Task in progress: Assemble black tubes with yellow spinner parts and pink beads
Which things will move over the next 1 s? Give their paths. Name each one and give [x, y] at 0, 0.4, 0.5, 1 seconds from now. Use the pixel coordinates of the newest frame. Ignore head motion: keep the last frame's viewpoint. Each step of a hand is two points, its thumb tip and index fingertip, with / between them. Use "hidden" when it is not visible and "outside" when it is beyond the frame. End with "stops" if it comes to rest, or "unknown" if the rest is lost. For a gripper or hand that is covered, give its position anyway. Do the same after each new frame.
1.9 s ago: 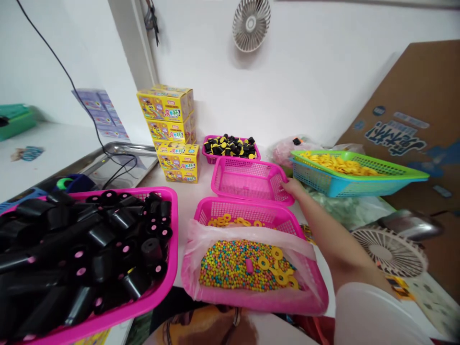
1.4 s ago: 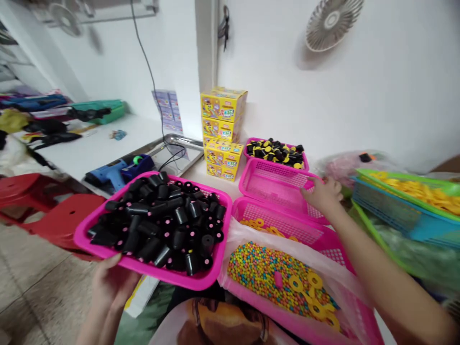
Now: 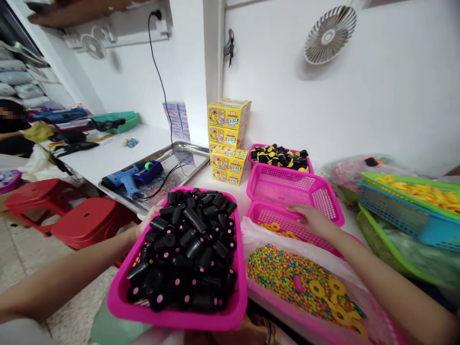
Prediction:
large pink basket of black tubes: hidden hidden [189, 239] [190, 230]

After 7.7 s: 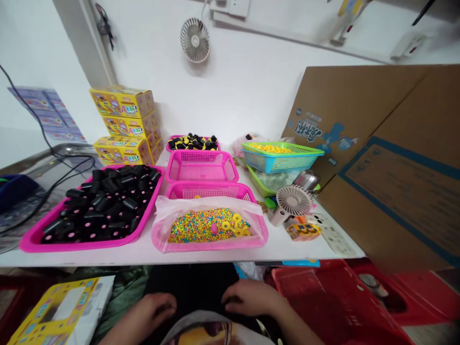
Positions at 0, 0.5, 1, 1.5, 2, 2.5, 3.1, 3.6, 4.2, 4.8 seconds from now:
handful of yellow spinner parts: hidden [199, 198] [199, 198] [201, 204] [189, 201] [186, 204] [185, 200] [213, 183] [245, 223] [239, 227]
left hand: [174, 310]/[174, 318] [184, 219]/[190, 213] [182, 224]/[194, 224] [189, 222]/[195, 222] [189, 222]/[195, 223] [189, 223]/[196, 221] [188, 224]/[196, 221] [187, 225]/[195, 224] [187, 221]/[193, 216] [192, 225]/[196, 220]
right hand: [229, 313]/[221, 307] [228, 203]/[223, 197] [218, 196]/[221, 203] [222, 206]/[225, 202] [193, 207]/[194, 199] [180, 213]/[183, 204] [183, 211]/[184, 208] [208, 192]/[212, 188] [250, 232]/[240, 216] [203, 197]/[204, 205]

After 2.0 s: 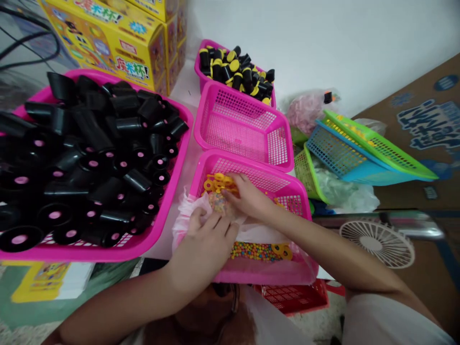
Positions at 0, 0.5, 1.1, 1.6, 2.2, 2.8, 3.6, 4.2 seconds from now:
handful of yellow spinner parts: [221, 184] [213, 183] [213, 177] [307, 205] [292, 241] [287, 249] stops
yellow spinner ring: hidden hidden hidden [218, 187] [218, 187] [218, 187] [222, 187] [313, 250]
left hand: [226, 230]/[231, 227] [225, 231]/[232, 226] [223, 230]/[232, 225] [222, 231]/[231, 229] [225, 230]/[232, 221] [229, 235]/[236, 230] [232, 237]/[239, 230] [227, 235]/[232, 230]
right hand: [222, 190]/[224, 176] [203, 192]/[206, 178] [207, 191]/[208, 186] [281, 209]/[284, 198] [294, 254]/[285, 228] [276, 222]/[265, 226] [223, 178]/[219, 176] [323, 237]/[314, 234]

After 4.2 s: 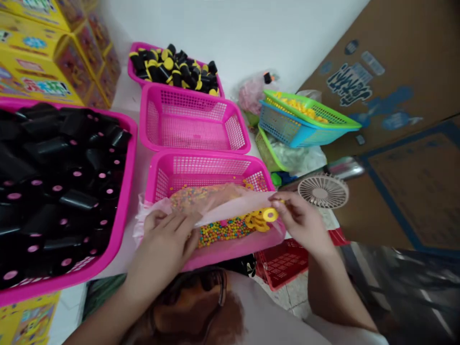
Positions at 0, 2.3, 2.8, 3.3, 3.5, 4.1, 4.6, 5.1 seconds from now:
plastic bag of colorful beads: [212, 215] hidden [219, 228] [221, 219] [223, 219] [225, 228] stops
few yellow spinner rings: hidden [196, 189] [227, 167] [259, 218] [256, 216] hidden hidden hidden
right hand: [274, 201]/[270, 201] [202, 188]/[191, 189] [222, 168]/[226, 177] [269, 222]/[259, 216] [263, 222]/[254, 206] [224, 224]/[223, 225] [243, 214]/[230, 212] [219, 226]/[220, 227]

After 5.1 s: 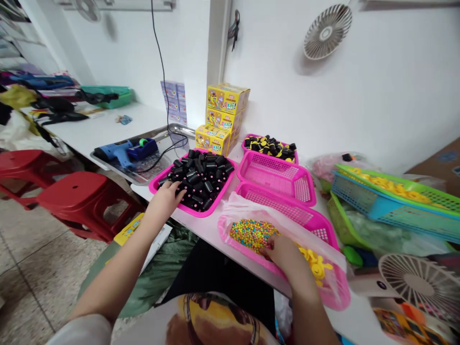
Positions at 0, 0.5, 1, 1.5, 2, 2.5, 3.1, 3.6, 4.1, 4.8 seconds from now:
pair of black tubes with pink dots: hidden [179, 188] [177, 184] [257, 228] [254, 227] [257, 231] [256, 228] [256, 225] stops
pinch of small beads: hidden hidden hidden hidden [266, 243] [262, 226] hidden hidden hidden hidden
pinch of small beads: hidden hidden hidden hidden hidden hidden hidden [264, 245] [256, 221] hidden
left hand: [184, 190]/[182, 184] [188, 191]/[183, 183] [187, 185]/[182, 179] [261, 237]/[259, 228] [260, 237]/[263, 228] [260, 242]/[265, 231] [262, 237]/[262, 223] [264, 234]/[263, 225] [259, 232]/[262, 223] [259, 232]/[260, 225]
right hand: [266, 250]/[266, 252] [268, 253]/[265, 251] [269, 249]/[266, 253] [273, 245]/[262, 244] [265, 247]/[258, 241] [276, 231]/[256, 226] [275, 250]/[266, 251] [265, 247]/[257, 245] [266, 222]/[248, 217] [268, 225]/[250, 230]

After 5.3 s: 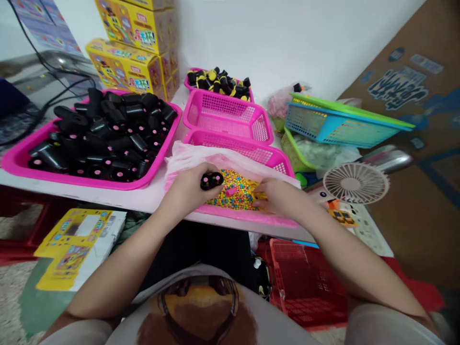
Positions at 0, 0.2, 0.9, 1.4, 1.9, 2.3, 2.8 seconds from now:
pair of black tubes with pink dots: [211, 180] [212, 181] [226, 219] [222, 223] [224, 234] stops
pair of yellow spinner parts: hidden [265, 193] [247, 218] [245, 229] [249, 240] [248, 247] [251, 259]
left hand: [218, 186]/[217, 176] [222, 189]/[219, 174] [244, 229]/[229, 199] [246, 231]/[224, 200] [252, 245]/[232, 206] [253, 250]/[232, 206] [256, 265]/[226, 211]

